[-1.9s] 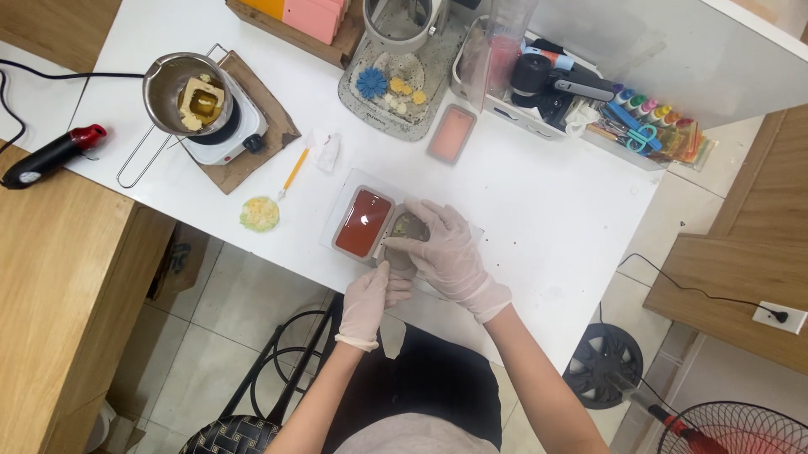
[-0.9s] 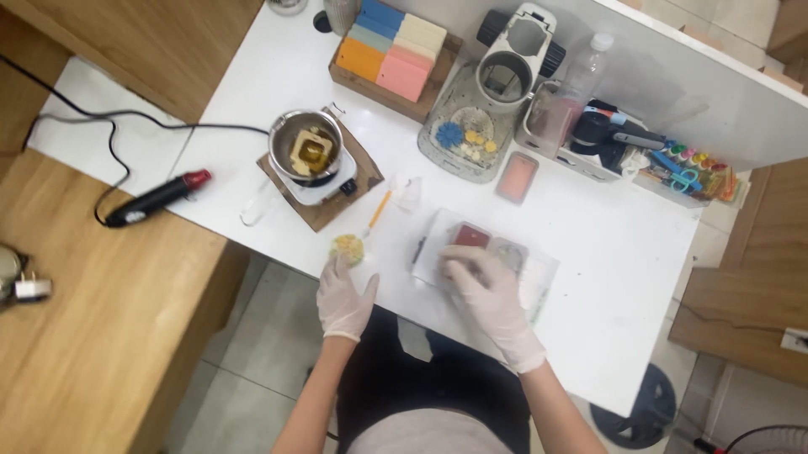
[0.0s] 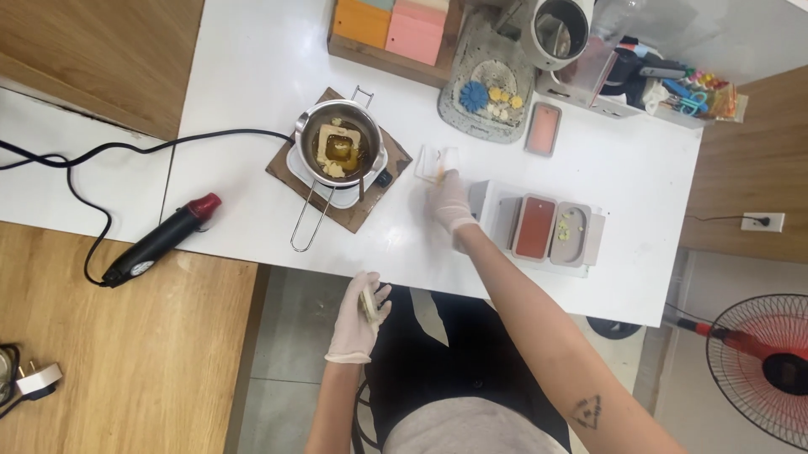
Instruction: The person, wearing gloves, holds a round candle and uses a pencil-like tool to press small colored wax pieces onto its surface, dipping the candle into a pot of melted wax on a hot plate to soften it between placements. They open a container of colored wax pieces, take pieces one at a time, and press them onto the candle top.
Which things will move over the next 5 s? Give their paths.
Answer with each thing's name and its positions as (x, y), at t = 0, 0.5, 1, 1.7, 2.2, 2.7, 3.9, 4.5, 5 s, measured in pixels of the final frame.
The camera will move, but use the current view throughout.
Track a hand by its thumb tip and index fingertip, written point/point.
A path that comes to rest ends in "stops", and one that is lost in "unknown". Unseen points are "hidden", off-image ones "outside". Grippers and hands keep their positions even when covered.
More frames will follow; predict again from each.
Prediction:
round yellow-green floral candle: (369, 304) (383, 315) (381, 318) (395, 292) (483, 237) (552, 240) (553, 234) (561, 247) (568, 254)
orange pencil-like craft tool: (439, 174) (465, 245) (460, 247) (467, 290) (596, 272) (612, 272) (603, 334) (602, 337) (596, 352)
left hand: (363, 276)/(372, 276) (389, 290)/(390, 286) (389, 295)/(389, 291) (412, 271)/(414, 265) (516, 231)/(519, 219) (590, 209)/(616, 202) (603, 204)/(612, 216) (620, 221)/(623, 227) (635, 228)/(627, 239)
right hand: (433, 190)/(450, 179) (443, 237)/(453, 235) (448, 235)/(451, 235) (458, 289)/(452, 293) (598, 267)/(589, 268) (640, 288)/(636, 260) (639, 297)/(642, 291) (641, 297)/(653, 294) (641, 304)/(669, 305)

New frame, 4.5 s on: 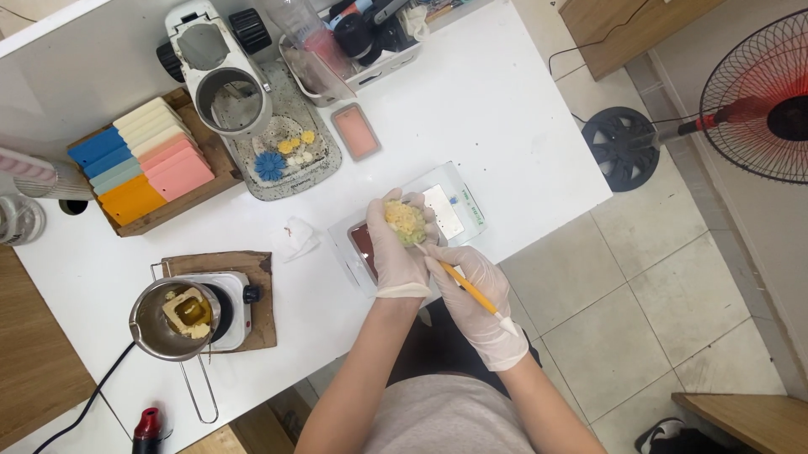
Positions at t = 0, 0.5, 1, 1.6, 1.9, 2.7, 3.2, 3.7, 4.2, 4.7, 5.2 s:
round yellow-green floral candle: (404, 222) (415, 223) (419, 222) (415, 234) (407, 233) (385, 233) (357, 245) (342, 240) (350, 249) (359, 250) (341, 229)
orange pencil-like craft tool: (468, 288) (468, 308) (468, 305) (468, 290) (470, 282) (500, 176) (410, 149) (403, 151) (420, 212) (453, 207) (441, 130)
left hand: (383, 198)/(401, 191) (397, 194)/(411, 199) (403, 194)/(416, 194) (400, 203)/(410, 205) (387, 207)/(390, 199) (362, 211)/(366, 200) (331, 224)/(355, 208) (317, 220)/(339, 206) (326, 229)/(349, 216) (336, 226)/(364, 217) (313, 203)/(359, 198)
right hand: (428, 263)/(435, 253) (433, 269)/(440, 262) (432, 263)/(442, 256) (430, 263)/(438, 257) (430, 261)/(434, 251) (476, 163)/(461, 169) (410, 163)/(411, 152) (410, 157)/(408, 152) (420, 220)/(416, 210) (441, 214)/(428, 203) (434, 142)/(433, 131)

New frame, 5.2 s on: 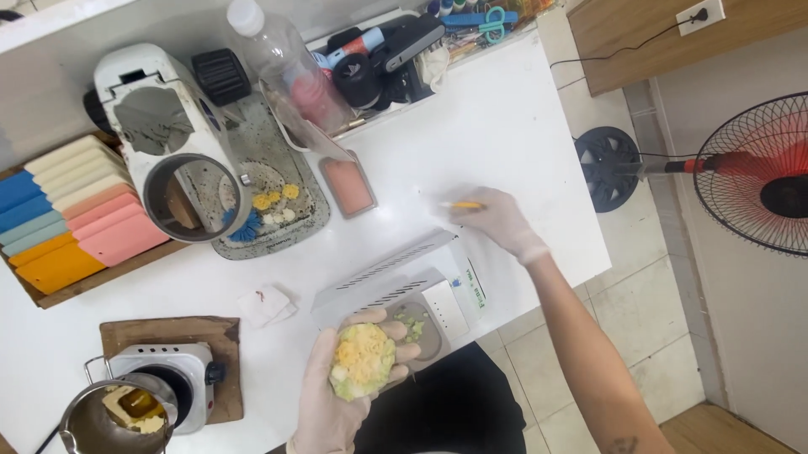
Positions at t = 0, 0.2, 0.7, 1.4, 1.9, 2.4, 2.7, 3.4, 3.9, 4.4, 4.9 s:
round yellow-green floral candle: (361, 361) (358, 349) (382, 344) (418, 361) (418, 354) (426, 353) (426, 355) (410, 349) (419, 348) (408, 330) (380, 324)
orange pencil-like craft tool: (466, 204) (456, 193) (565, 327) (543, 425) outside outside outside outside outside (494, 401) (468, 348)
left hand: (326, 328)/(380, 314) (322, 325)/(374, 301) (346, 325)/(388, 292) (383, 350)/(422, 312) (386, 342)/(433, 306) (388, 334)/(432, 307) (395, 337)/(422, 309) (386, 331)/(402, 306) (404, 320)/(418, 323) (393, 307)/(401, 292) (357, 307)/(371, 282)
right hand: (457, 219)/(456, 202) (446, 204)/(444, 200) (539, 313)/(496, 298) (502, 410)/(498, 400) (490, 426)/(501, 421) (481, 439)/(492, 441) (471, 441)/(486, 448) (449, 428)/(460, 432) (442, 406)/(452, 413) (444, 375)/(453, 374) (435, 342)/(438, 336)

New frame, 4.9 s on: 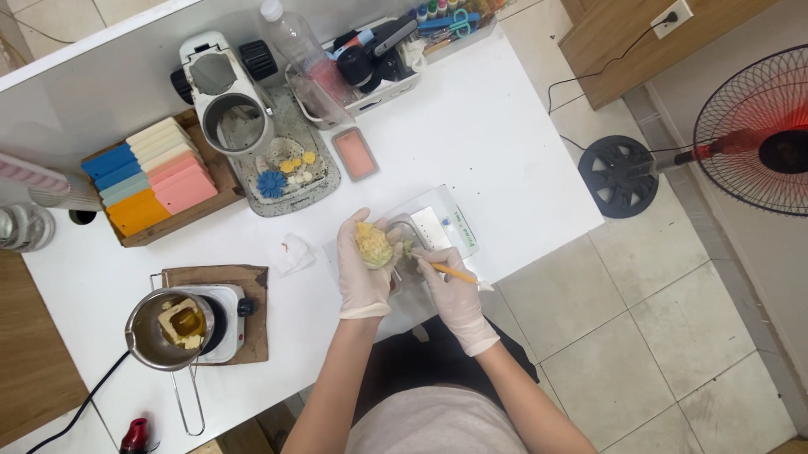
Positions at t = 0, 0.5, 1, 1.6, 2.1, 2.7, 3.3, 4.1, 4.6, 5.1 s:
round yellow-green floral candle: (372, 245) (379, 247) (396, 252) (399, 256) (395, 253) (381, 245) (392, 247) (405, 246) (369, 240) (379, 239)
orange pencil-like craft tool: (452, 271) (470, 292) (453, 312) (454, 312) (461, 303) (462, 299) (451, 307) (454, 314) (448, 288) (462, 304)
left hand: (351, 223)/(365, 212) (352, 226)/(376, 214) (382, 227)/(395, 222) (392, 229)/(397, 228) (384, 231)/(387, 224) (351, 227)/(375, 214) (358, 221)/(396, 221) (391, 224)/(401, 226) (348, 219)/(366, 213) (349, 217)/(385, 214)
right hand: (421, 265)/(425, 262) (429, 275)/(440, 268) (421, 286)/(428, 281) (418, 285)/(425, 280) (424, 283)/(427, 279) (429, 278)/(437, 273) (415, 283)/(425, 279) (416, 284)/(424, 280) (420, 274)/(422, 270) (424, 280)/(430, 276)

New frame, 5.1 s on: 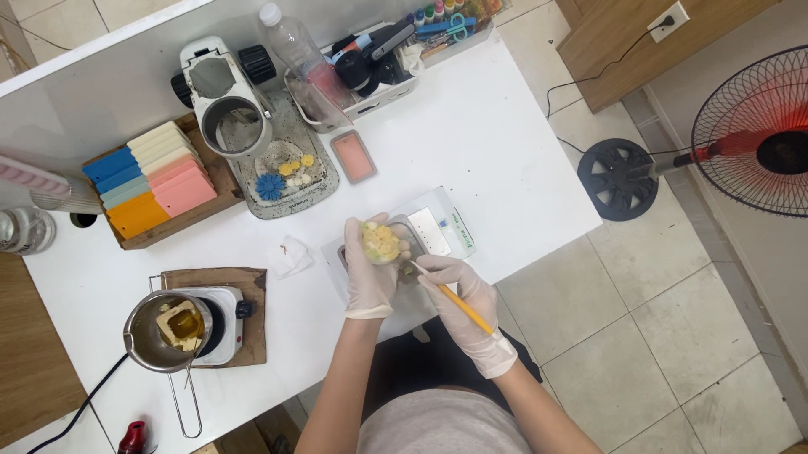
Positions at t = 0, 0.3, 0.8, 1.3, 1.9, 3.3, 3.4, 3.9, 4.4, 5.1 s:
round yellow-green floral candle: (380, 242) (397, 246) (400, 244) (397, 244) (398, 244) (383, 243) (381, 247) (391, 249) (400, 247) (400, 247)
orange pencil-like craft tool: (462, 305) (447, 315) (445, 318) (442, 322) (446, 325) (452, 300) (459, 302) (452, 305) (460, 309) (460, 305)
left hand: (350, 219)/(385, 217) (366, 225)/(403, 223) (370, 227)/(403, 226) (367, 228)/(399, 227) (366, 233)/(399, 222) (358, 227)/(385, 212) (354, 228)/(378, 213) (367, 228)/(402, 222) (381, 227)/(411, 227) (379, 229)/(405, 231)
right hand: (424, 282)/(430, 278) (410, 291)/(416, 286) (407, 291)/(414, 288) (407, 289)/(415, 286) (412, 287)/(418, 284) (423, 279)/(430, 274) (425, 278)/(434, 273) (419, 278)/(426, 274) (422, 279)/(429, 275) (421, 272)/(433, 274)

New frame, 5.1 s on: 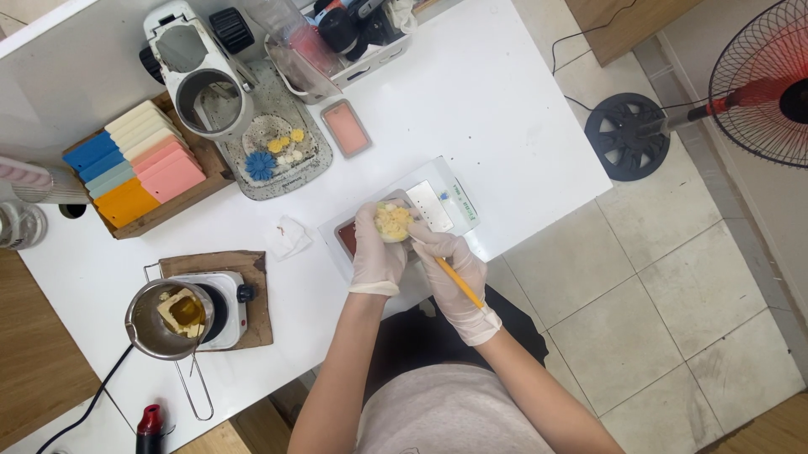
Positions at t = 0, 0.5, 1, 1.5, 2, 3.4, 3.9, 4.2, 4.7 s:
round yellow-green floral candle: (394, 221) (399, 223) (387, 219) (389, 225) (368, 233) (350, 249) (369, 236) (375, 240) (378, 244)
orange pencil-like craft tool: (457, 280) (462, 277) (463, 277) (455, 257) (461, 188) (469, 169) (486, 220) (484, 230) (453, 282)
left hand: (371, 203)/(398, 203) (380, 203)/(402, 205) (364, 198)/(384, 197) (367, 204)/(387, 202) (347, 209)/(368, 197) (317, 241)/(351, 215) (344, 226)/(372, 200) (350, 226)/(382, 201) (362, 219)/(383, 202)
right hand: (416, 247)/(429, 249) (420, 243)/(430, 245) (423, 248)/(435, 250) (419, 236)/(428, 234) (439, 189)/(433, 184) (451, 183)/(424, 205) (439, 222)/(433, 225) (437, 233)/(433, 225) (416, 260)/(419, 248)

